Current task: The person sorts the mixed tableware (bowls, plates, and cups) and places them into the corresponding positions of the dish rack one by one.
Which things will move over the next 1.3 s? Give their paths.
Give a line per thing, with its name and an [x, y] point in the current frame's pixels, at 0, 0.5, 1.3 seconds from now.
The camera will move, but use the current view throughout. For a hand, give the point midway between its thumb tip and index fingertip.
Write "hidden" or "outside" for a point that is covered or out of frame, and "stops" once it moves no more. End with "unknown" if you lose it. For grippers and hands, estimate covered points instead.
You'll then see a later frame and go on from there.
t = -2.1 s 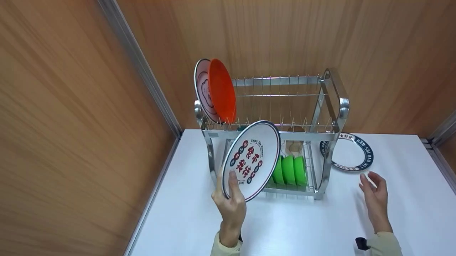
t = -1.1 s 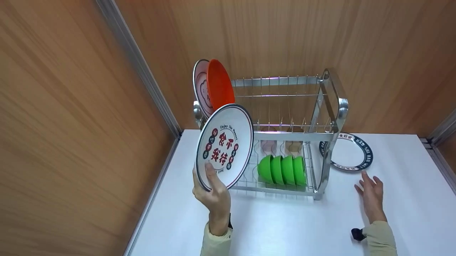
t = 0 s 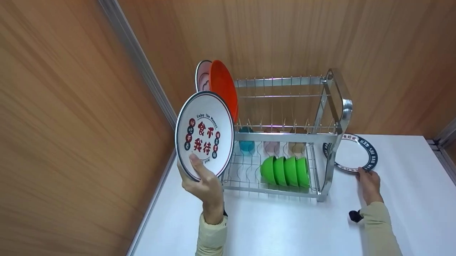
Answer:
white plate with red Chinese characters: [204, 136] [207, 124] [214, 105]
left hand: [188, 151] [191, 137] [197, 116]

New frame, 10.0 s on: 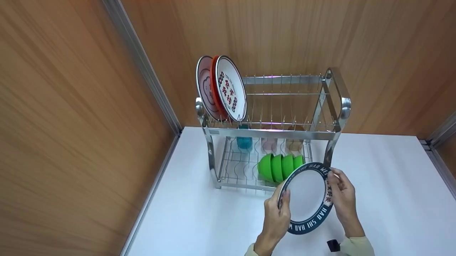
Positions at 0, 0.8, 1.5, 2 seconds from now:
white plate with dark blue lettered rim: [306, 198] [295, 190] [281, 179] [272, 169]
left hand: [287, 185] [275, 180] [259, 175] [248, 173]
right hand: [325, 172] [330, 164] [324, 161] [319, 160]

